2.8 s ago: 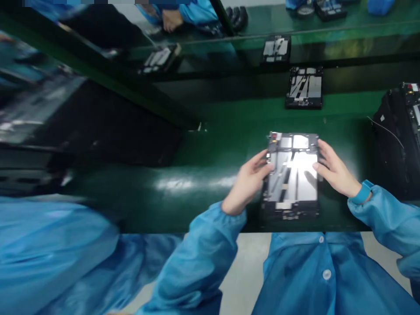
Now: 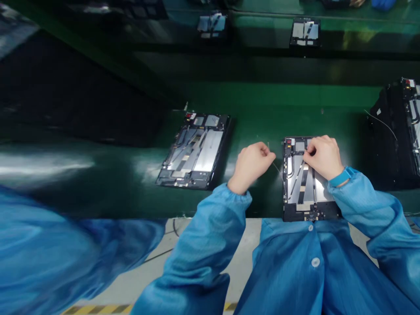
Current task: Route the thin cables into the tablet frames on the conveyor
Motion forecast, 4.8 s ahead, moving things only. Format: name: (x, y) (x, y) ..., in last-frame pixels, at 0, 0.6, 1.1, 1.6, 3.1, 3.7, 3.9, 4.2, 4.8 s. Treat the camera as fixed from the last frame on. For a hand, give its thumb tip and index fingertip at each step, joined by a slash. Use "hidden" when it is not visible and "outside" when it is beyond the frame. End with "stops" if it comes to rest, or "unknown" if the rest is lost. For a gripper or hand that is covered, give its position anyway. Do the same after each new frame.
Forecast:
left hand: (269, 156)/(270, 159) (286, 160)/(284, 157) (285, 159)/(282, 156) (286, 155)/(286, 159) (318, 153)/(318, 156) (321, 152)/(323, 153) (324, 150)/(324, 152) (318, 148)/(320, 151) (318, 147)/(319, 151)
right hand: (309, 152)/(309, 156) (306, 166)/(304, 167) (306, 167)/(304, 170) (309, 169)/(306, 170) (330, 156)/(336, 155) (330, 151)/(338, 149) (326, 149)/(333, 145) (324, 153)/(329, 142) (324, 153)/(329, 140)

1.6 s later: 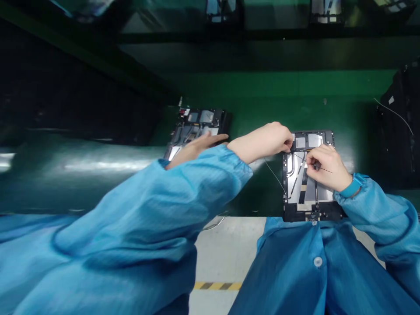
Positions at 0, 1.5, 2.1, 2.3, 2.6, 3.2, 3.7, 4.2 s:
left hand: (286, 149)/(285, 153) (320, 146)/(320, 149) (324, 146)/(326, 147) (327, 143)/(328, 145) (321, 141)/(322, 144) (321, 140)/(321, 145) (321, 139)/(322, 144) (270, 166)/(279, 159)
right hand: (310, 164)/(307, 166) (333, 150)/(340, 149) (334, 145)/(343, 142) (329, 143)/(337, 138) (327, 147)/(332, 135) (327, 147)/(333, 133) (329, 147)/(335, 132) (325, 147)/(328, 139)

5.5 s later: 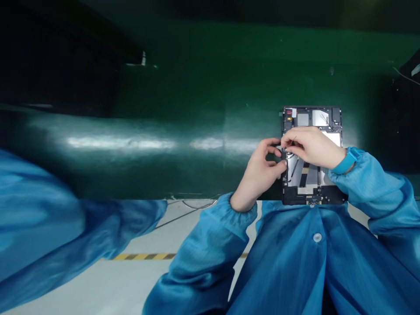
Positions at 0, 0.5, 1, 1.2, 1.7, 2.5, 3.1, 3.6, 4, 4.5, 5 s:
open black tablet frame with silver interior: (313, 157) (313, 155) (313, 156) (311, 156) (311, 157) (313, 156) (293, 155) (164, 112) stops
open black tablet frame with silver interior: outside outside outside outside outside outside outside outside outside (312, 153) (305, 159)
left hand: (286, 165)/(281, 144) (286, 158)/(280, 144) (284, 158)/(280, 143) (284, 152)/(279, 139) (283, 148)/(279, 134) (294, 127)/(282, 123) (273, 144)/(270, 124) (337, 122)/(332, 80) outside (282, 197)/(281, 167) (293, 138)/(290, 140)
right hand: (288, 146)/(282, 151) (288, 147)/(282, 151) (291, 134)/(281, 138) (289, 134)/(280, 137) (292, 126)/(282, 127) (307, 120)/(298, 115) (309, 162)/(318, 133) outside outside (339, 182)/(340, 171) (316, 130)/(310, 128)

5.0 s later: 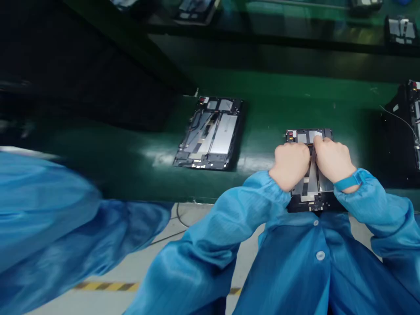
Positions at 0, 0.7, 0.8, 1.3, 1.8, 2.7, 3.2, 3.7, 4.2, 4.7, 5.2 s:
left hand: (302, 154)/(299, 156) (268, 170)/(267, 173) (271, 167)/(269, 166) (288, 155)/(285, 151) (290, 152)/(284, 150) (285, 142)/(286, 150) (303, 156)/(299, 154) (302, 158)/(306, 156) (301, 159)/(301, 159) (304, 155)/(303, 147) (319, 144)/(320, 147)
right hand: (320, 148)/(315, 146) (317, 139)/(313, 142) (317, 139)/(313, 142) (313, 146)/(306, 145) (312, 152)/(305, 152) (318, 152)/(310, 146) (316, 147)/(313, 140) (318, 139)/(316, 139) (321, 141)/(317, 140) (325, 150)/(324, 147) (331, 145)/(334, 144)

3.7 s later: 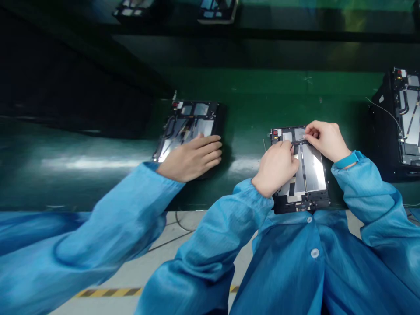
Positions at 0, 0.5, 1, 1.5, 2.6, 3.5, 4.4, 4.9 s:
left hand: (290, 158)/(294, 156) (289, 159)/(289, 160) (292, 155)/(291, 147) (308, 142)/(309, 145) (306, 139)/(309, 143) (261, 164)/(269, 162) (280, 186)/(274, 161) (278, 176)/(272, 159)
right hand: (307, 137)/(304, 137) (309, 139)/(305, 139) (313, 148)/(312, 146) (319, 143)/(323, 142) (312, 142)/(319, 136) (325, 129)/(329, 126) (281, 163)/(278, 169) (280, 159)/(276, 162)

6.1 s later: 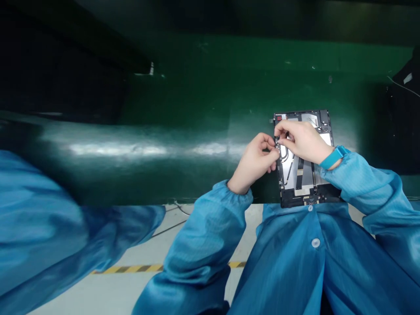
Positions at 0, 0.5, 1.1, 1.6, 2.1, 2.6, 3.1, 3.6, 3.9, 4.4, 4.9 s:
open black tablet frame with silver interior: (306, 158) (306, 158) (308, 159) (293, 154) (168, 125) stops
open black tablet frame with silver interior: outside outside outside outside outside outside (309, 158) stops
left hand: (280, 154)/(274, 145) (279, 146)/(269, 134) (284, 130)/(272, 128) (268, 140)/(263, 123) (276, 97)/(272, 83) (372, 152)/(363, 121) (276, 169)/(276, 156) (282, 137)/(280, 133) (285, 140)/(279, 133) (282, 137)/(278, 134) (281, 129)/(284, 135)
right hand: (284, 140)/(276, 139) (284, 129)/(277, 123) (296, 125)/(289, 117) (306, 161)/(310, 137) outside outside (312, 127)/(320, 125) (294, 110)/(296, 113) (303, 119)/(300, 122) (307, 137)/(302, 138) (308, 139)/(304, 140)

